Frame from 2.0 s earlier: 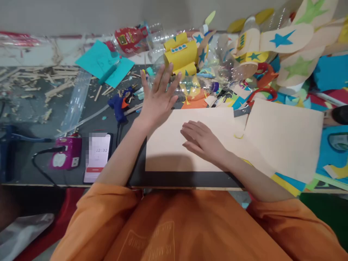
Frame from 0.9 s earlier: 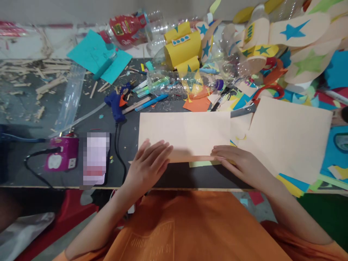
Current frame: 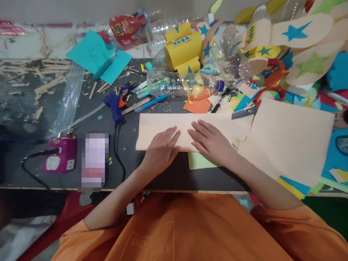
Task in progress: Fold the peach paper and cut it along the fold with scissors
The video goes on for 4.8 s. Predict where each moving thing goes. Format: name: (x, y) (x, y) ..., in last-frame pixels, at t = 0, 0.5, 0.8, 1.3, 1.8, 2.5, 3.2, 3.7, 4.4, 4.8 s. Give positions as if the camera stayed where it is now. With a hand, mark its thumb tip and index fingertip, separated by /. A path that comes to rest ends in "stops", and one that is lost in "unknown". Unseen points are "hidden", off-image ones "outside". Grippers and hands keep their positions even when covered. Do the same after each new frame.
left hand: (177, 145)/(180, 132) (169, 144)/(170, 129) (167, 146)/(171, 130) (167, 144)/(168, 130) (168, 144)/(166, 129) (170, 147)/(167, 129) (171, 146)/(167, 128) (170, 145)/(167, 128) (193, 165)/(197, 150) (190, 167)/(189, 150)
right hand: (191, 142)/(185, 132) (191, 142)/(186, 133) (192, 143)/(185, 135) (192, 144)/(187, 135) (192, 144)/(186, 135) (194, 141)/(186, 135) (186, 158)/(178, 154) (229, 163)/(219, 156) (206, 161)/(196, 154) (205, 160)/(199, 154)

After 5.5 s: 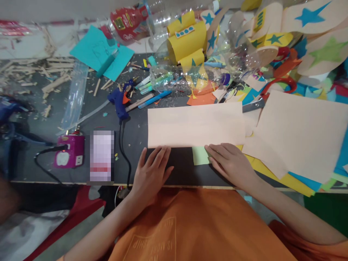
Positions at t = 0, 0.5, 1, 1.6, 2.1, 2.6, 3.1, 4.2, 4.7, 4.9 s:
peach paper sheet: (196, 125) (196, 126) (195, 126) (196, 126) (197, 126) (218, 83) (177, 86) (210, 89) (178, 70) (165, 66)
left hand: (169, 163)/(169, 148) (161, 162)/(161, 148) (177, 157)/(177, 145) (156, 160)/(158, 149) (151, 161)/(155, 147) (160, 149)/(164, 140) (171, 99)/(169, 98) unknown
right hand: (210, 155)/(205, 149) (240, 152)/(235, 149) (226, 152)/(220, 148) (244, 154)/(237, 146) (242, 132)/(242, 131) (252, 114)/(241, 115) (212, 121)/(200, 128) (224, 105)/(221, 109) (239, 115)/(228, 109) (234, 118)/(224, 115)

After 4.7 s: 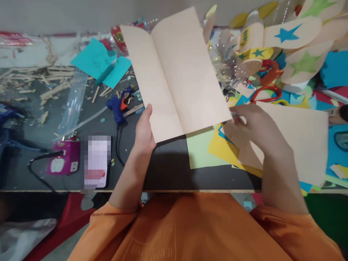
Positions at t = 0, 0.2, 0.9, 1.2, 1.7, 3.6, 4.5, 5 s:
peach paper sheet: (173, 78) (161, 75) (156, 75) (157, 74) (159, 75) (148, 71) (148, 72) (153, 70)
red and yellow handled scissors: (257, 100) (250, 105) (213, 128) (214, 128) (214, 128) hidden (213, 149) (212, 148)
squarish peach paper sheet: (294, 144) (294, 144) (273, 138) (282, 132) (268, 130) stops
left hand: (148, 105)/(156, 100) (146, 106)/(152, 98) (146, 104)/(149, 96) (146, 105)/(149, 97) (149, 105)/(153, 99) (140, 108)/(144, 98) (142, 107)/(150, 97) (142, 107)/(152, 97)
right hand: (231, 119)/(222, 114) (227, 122)/(218, 120) (220, 129)/(221, 111) (248, 114)/(244, 100) (242, 116)/(227, 107) unknown

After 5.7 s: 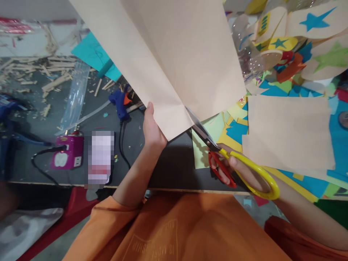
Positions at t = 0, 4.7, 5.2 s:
peach paper sheet: (166, 59) (169, 66) (179, 72)
red and yellow handled scissors: (217, 148) (230, 151) (228, 150)
left hand: (146, 103)/(157, 94) (179, 120)/(159, 88) (183, 125)/(165, 93)
right hand: (228, 157)/(215, 167) (238, 165)/(221, 162) unknown

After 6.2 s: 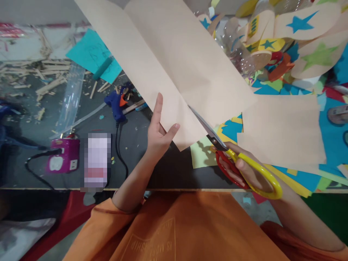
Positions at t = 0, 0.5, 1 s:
left hand: (180, 127)/(162, 94) (185, 132)/(166, 98) (186, 132)/(168, 98)
right hand: (232, 160)/(214, 154) (248, 162)/(218, 161) (235, 154)/(212, 154)

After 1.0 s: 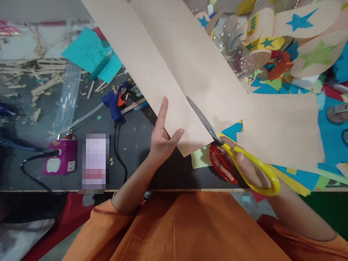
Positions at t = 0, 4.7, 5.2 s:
peach paper sheet: (175, 76) (190, 111) (192, 119)
red and yellow handled scissors: (220, 142) (216, 150) (217, 154)
left hand: (185, 132)/(166, 98) (180, 131)/(165, 103) (175, 126)/(165, 105)
right hand: (235, 154)/(212, 154) (220, 157)/(213, 161) unknown

